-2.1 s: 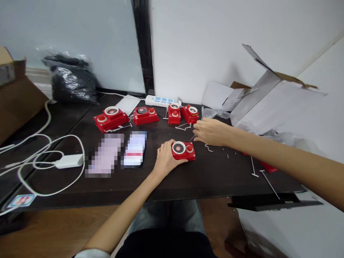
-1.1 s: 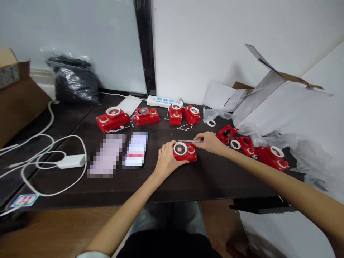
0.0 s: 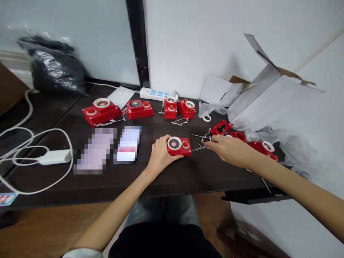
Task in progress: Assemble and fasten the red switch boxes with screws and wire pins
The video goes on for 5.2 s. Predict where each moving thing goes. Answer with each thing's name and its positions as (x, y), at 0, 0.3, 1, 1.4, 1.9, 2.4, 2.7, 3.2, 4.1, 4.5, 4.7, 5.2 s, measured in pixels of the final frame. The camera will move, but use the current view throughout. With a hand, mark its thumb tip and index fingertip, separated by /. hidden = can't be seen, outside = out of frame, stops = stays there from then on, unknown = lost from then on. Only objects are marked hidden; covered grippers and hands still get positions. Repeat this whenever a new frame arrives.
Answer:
small screwdriver: (203, 148) (202, 147) (199, 146) (199, 146) (195, 148) (196, 146) (197, 144) (194, 146) (195, 145) (198, 145) (193, 148) (195, 147)
right hand: (213, 147)/(207, 146) (214, 147)/(205, 146) (207, 147)/(206, 146) (208, 147)/(206, 146) (202, 147)/(203, 150) (204, 146)/(204, 147) (205, 144)/(205, 144) (198, 142)/(204, 146) (199, 143)/(199, 143) (203, 141)/(204, 143) (197, 145)/(203, 148) (199, 143)/(200, 144)

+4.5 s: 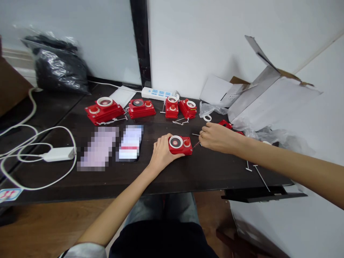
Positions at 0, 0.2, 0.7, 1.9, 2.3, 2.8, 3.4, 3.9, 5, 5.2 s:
right hand: (204, 140)/(205, 142) (198, 143)/(204, 147) (200, 142)/(201, 143) (203, 139)/(205, 143) (204, 141)/(206, 141) (202, 143)/(201, 143) (199, 141)/(198, 144) (212, 142)/(205, 142) (201, 142)/(199, 142) (202, 142)/(200, 142)

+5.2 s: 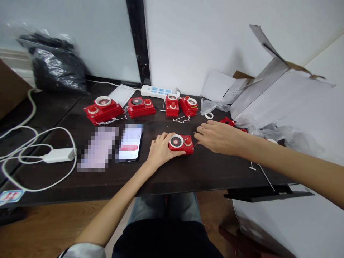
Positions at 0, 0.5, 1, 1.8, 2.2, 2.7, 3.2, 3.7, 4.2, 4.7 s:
red switch box with white ring: (181, 144) (181, 144) (181, 144) (181, 144) (181, 144) (181, 144) (174, 143) (172, 141) (172, 140) (176, 146)
small screwdriver: (198, 143) (196, 147) (198, 142) (196, 145) (195, 155) (196, 153) (209, 153) (213, 154) (205, 148) (203, 145)
left hand: (183, 152)/(176, 136) (183, 152)/(175, 135) (183, 152)/(175, 136) (183, 153)/(175, 136) (183, 153)/(175, 135) (183, 153)/(175, 136) (169, 150)/(174, 121) (185, 147)/(181, 134) (175, 150)/(168, 129) (172, 156)/(179, 136)
right hand: (203, 141)/(202, 141) (204, 141)/(205, 145) (204, 138)/(205, 141) (203, 140)/(199, 143) (198, 151)/(197, 148) (196, 149)/(194, 148) (210, 151)/(208, 148) (218, 159)/(213, 156) (214, 154)/(210, 150) (214, 144)/(208, 144)

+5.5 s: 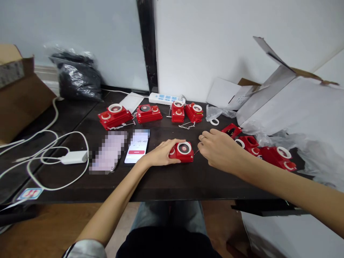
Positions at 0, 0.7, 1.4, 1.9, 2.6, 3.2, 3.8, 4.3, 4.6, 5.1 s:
right hand: (205, 154)/(205, 151) (204, 154)/(204, 153) (195, 152)/(199, 152) (202, 143)/(202, 145) (196, 149)/(199, 147) (200, 149)/(204, 148) (206, 146)/(206, 149) (204, 147)/(205, 150) (201, 149)/(202, 148) (202, 148)/(200, 149)

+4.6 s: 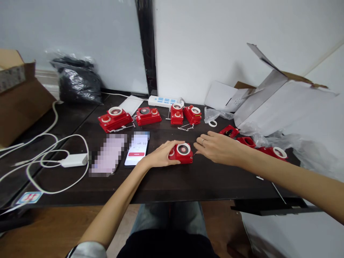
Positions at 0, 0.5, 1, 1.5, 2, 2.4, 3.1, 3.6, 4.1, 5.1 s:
small screwdriver: (197, 152) (195, 153) (195, 153) (198, 151) (197, 151) (194, 154) (195, 155) (196, 160) (194, 162) (205, 153)
right hand: (200, 150)/(201, 149) (201, 149)/(199, 150) (200, 148)/(200, 150) (202, 148)/(204, 151) (199, 149)/(202, 149) (198, 150)/(195, 151) (199, 148)/(197, 151) (194, 161)/(194, 158) (192, 159)/(192, 160) (214, 152)/(209, 153)

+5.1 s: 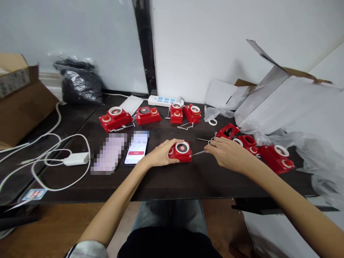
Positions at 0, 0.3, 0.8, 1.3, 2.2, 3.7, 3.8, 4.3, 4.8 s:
small screwdriver: (204, 151) (200, 151) hidden hidden (194, 149) (193, 159) (192, 159) (191, 160) (199, 153)
right hand: (212, 150)/(208, 152) (208, 150)/(207, 152) (196, 147)/(192, 148) (200, 145)/(198, 148) (202, 149)/(200, 149) (191, 157)/(190, 158) (192, 158)/(191, 158) (194, 159)/(192, 158) (200, 153)/(200, 152)

